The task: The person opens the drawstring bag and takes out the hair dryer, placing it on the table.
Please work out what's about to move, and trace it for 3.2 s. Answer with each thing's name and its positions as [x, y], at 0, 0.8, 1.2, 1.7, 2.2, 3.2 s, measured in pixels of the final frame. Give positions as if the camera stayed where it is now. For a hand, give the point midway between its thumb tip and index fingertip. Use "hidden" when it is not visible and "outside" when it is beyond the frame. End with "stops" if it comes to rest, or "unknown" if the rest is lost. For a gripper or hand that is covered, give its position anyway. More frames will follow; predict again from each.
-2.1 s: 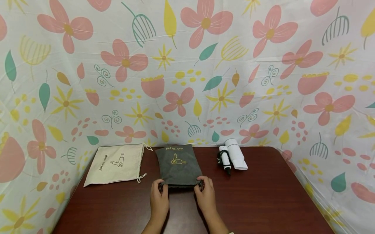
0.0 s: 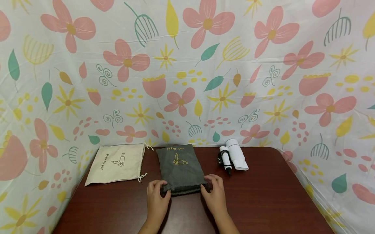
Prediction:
left hand: [175, 187] [179, 183] [181, 183] [184, 185] [186, 187] [188, 188]
right hand: [208, 182] [189, 191] [191, 188] [191, 187] [190, 186] [192, 182]

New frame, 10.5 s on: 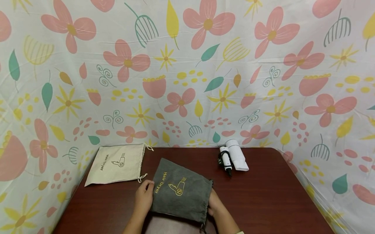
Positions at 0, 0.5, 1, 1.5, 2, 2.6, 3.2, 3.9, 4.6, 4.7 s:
gray drawstring bag: [182, 191] [182, 191] [181, 191] [179, 190] [179, 190] [177, 189] [177, 188] [175, 188] stops
left hand: [160, 183] [160, 183] [159, 183] [157, 182] [157, 182] [155, 182] [154, 182] [152, 182] stops

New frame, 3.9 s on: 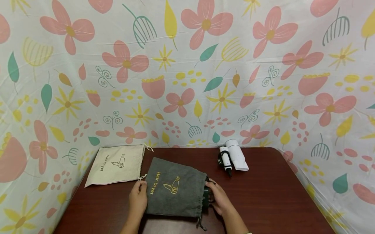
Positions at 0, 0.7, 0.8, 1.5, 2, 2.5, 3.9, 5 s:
gray drawstring bag: [175, 189] [173, 188] [173, 188] [172, 189] [171, 189] [169, 189] [167, 191] [166, 193]
left hand: [152, 183] [149, 183] [149, 183] [148, 183] [147, 184] [146, 184] [143, 186] [140, 187]
right hand: [212, 180] [214, 179] [214, 179] [214, 179] [214, 180] [214, 182] [218, 183] [219, 184]

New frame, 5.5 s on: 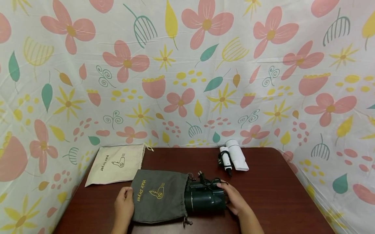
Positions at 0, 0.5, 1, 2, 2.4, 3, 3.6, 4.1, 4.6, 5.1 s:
gray drawstring bag: [160, 196] [159, 197] [157, 198] [150, 195] [147, 193] [143, 192] [136, 190] [131, 189] [127, 188] [124, 187]
dark green hair dryer: [206, 198] [206, 197] [207, 194] [207, 189] [206, 190] [205, 191] [204, 190] [203, 188] [201, 184] [200, 179]
left hand: [137, 189] [137, 190] [136, 187] [131, 183] [128, 181] [123, 180] [116, 179] [110, 179] [106, 179] [101, 179]

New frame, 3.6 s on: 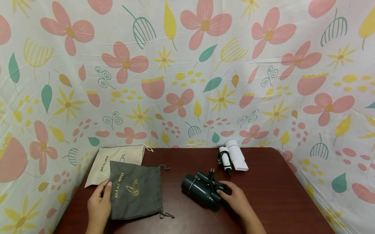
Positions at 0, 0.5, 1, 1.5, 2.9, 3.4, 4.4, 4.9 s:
gray drawstring bag: [136, 190] [131, 190] [127, 189] [124, 188] [114, 185] [111, 186] stops
dark green hair dryer: [203, 190] [202, 188] [201, 184] [200, 179] [201, 167] [201, 163] stops
left hand: [115, 180] [109, 179] [105, 180] [101, 179] [88, 178] [85, 180] [90, 186] [101, 192]
right hand: [224, 186] [222, 186] [220, 184] [220, 180] [219, 172] [218, 170] [219, 170] [209, 171]

